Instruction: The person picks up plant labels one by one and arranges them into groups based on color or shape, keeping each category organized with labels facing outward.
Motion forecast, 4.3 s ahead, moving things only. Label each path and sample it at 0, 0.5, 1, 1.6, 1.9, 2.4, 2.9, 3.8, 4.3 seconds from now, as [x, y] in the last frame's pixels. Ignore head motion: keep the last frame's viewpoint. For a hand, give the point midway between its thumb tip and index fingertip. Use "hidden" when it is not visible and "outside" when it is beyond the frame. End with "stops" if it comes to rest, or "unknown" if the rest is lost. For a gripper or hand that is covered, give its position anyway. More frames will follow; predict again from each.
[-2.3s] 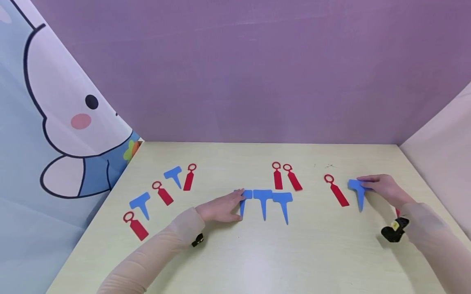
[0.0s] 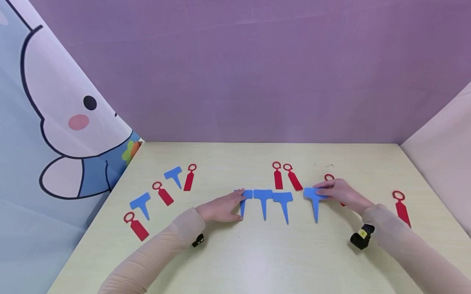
blue T-shaped plant label: [314, 197] [310, 199] [307, 199] stops
right hand: [313, 190] [308, 192] [305, 193] [303, 194] [303, 194] [302, 195] [306, 193] [308, 202] [304, 208]

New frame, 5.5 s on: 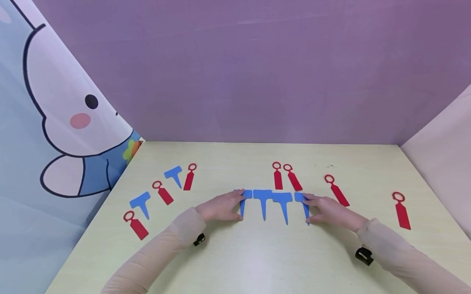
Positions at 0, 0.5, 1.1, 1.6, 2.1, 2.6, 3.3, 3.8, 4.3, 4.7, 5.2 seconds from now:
left hand: [243, 207] [240, 203] [220, 188] [198, 180] [181, 176] [176, 175] [175, 175] stops

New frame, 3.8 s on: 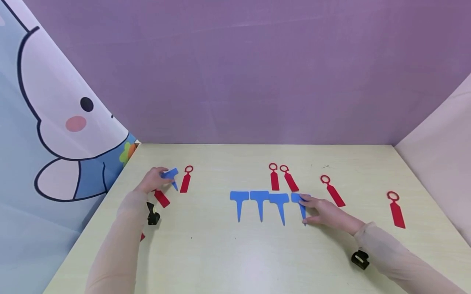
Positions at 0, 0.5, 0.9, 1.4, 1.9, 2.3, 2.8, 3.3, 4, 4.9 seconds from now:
blue T-shaped plant label: [171, 175] [171, 175] [171, 175] [172, 175] [172, 174] [172, 174] [171, 174] [169, 173] [185, 178] [210, 190]
left hand: [169, 176] [169, 177] [169, 176] [168, 176] [168, 176] [169, 175] [166, 172] [162, 168] [181, 172] [207, 184]

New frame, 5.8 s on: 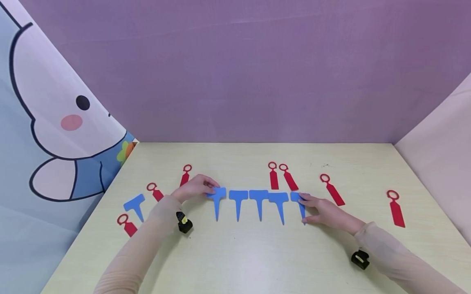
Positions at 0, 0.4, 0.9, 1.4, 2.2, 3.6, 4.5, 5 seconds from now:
left hand: [215, 190] [217, 191] [218, 192] [218, 192] [205, 189] [164, 188] [146, 193] [139, 198]

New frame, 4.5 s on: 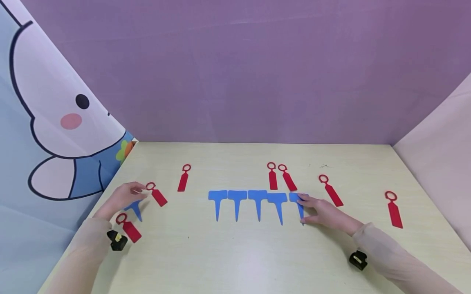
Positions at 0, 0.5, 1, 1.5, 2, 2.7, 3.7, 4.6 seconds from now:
blue T-shaped plant label: [135, 206] [135, 202] [135, 201] [136, 202] [136, 201] [136, 201] [135, 195] [167, 188]
left hand: [145, 193] [138, 197] [136, 202] [135, 203] [136, 203] [137, 201] [129, 189] [162, 181]

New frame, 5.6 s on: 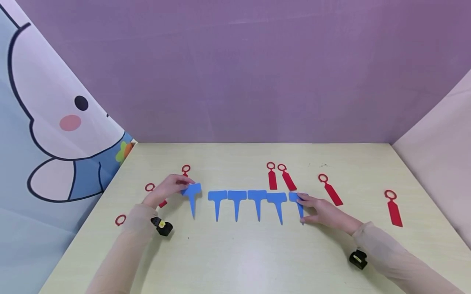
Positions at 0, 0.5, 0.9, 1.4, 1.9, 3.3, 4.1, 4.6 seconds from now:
left hand: [189, 185] [191, 188] [192, 190] [194, 193] [195, 195] [197, 194] [189, 186] [178, 186]

